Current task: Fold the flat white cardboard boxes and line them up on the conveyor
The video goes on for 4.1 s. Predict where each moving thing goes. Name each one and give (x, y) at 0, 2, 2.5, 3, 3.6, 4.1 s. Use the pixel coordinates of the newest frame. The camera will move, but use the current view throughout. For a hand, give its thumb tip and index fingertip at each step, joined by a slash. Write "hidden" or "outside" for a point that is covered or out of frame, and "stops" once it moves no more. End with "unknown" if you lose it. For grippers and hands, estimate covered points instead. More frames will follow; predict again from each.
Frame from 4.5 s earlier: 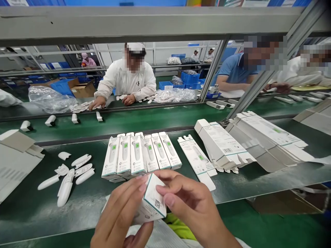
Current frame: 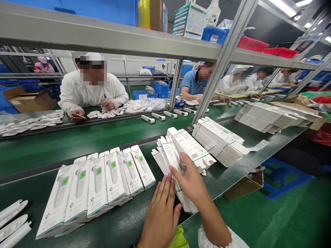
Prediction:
white thermometer box: (176, 169) (141, 231) outside outside outside outside
right hand: (172, 165)/(178, 152) (145, 247)/(140, 195) unknown

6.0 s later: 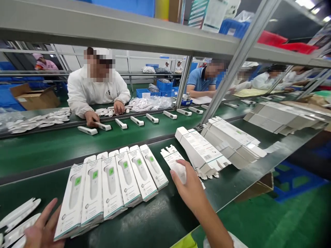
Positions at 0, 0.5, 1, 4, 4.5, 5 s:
white thermometer box: (178, 167) (191, 167) (195, 175) outside outside outside
right hand: (172, 172)/(175, 162) (183, 164)/(193, 151) (189, 169)/(195, 157) outside/(146, 234) unknown

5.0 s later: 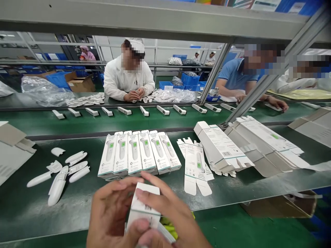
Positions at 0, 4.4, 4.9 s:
white thermometer box: (145, 210) (171, 150) (171, 150)
white thermometer box: (194, 164) hidden outside

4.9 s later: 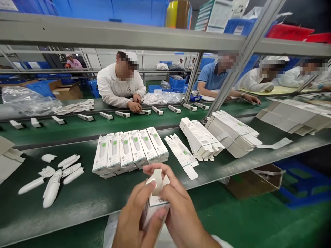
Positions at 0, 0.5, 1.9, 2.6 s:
white thermometer box: (155, 198) (137, 206) (118, 192) (96, 173)
left hand: (155, 206)/(151, 190) (147, 209)/(134, 188) (112, 200)/(121, 183) (87, 193)/(70, 175)
right hand: (158, 190)/(151, 169) (143, 189)/(134, 189) (128, 186)/(125, 170) (100, 214)/(109, 190)

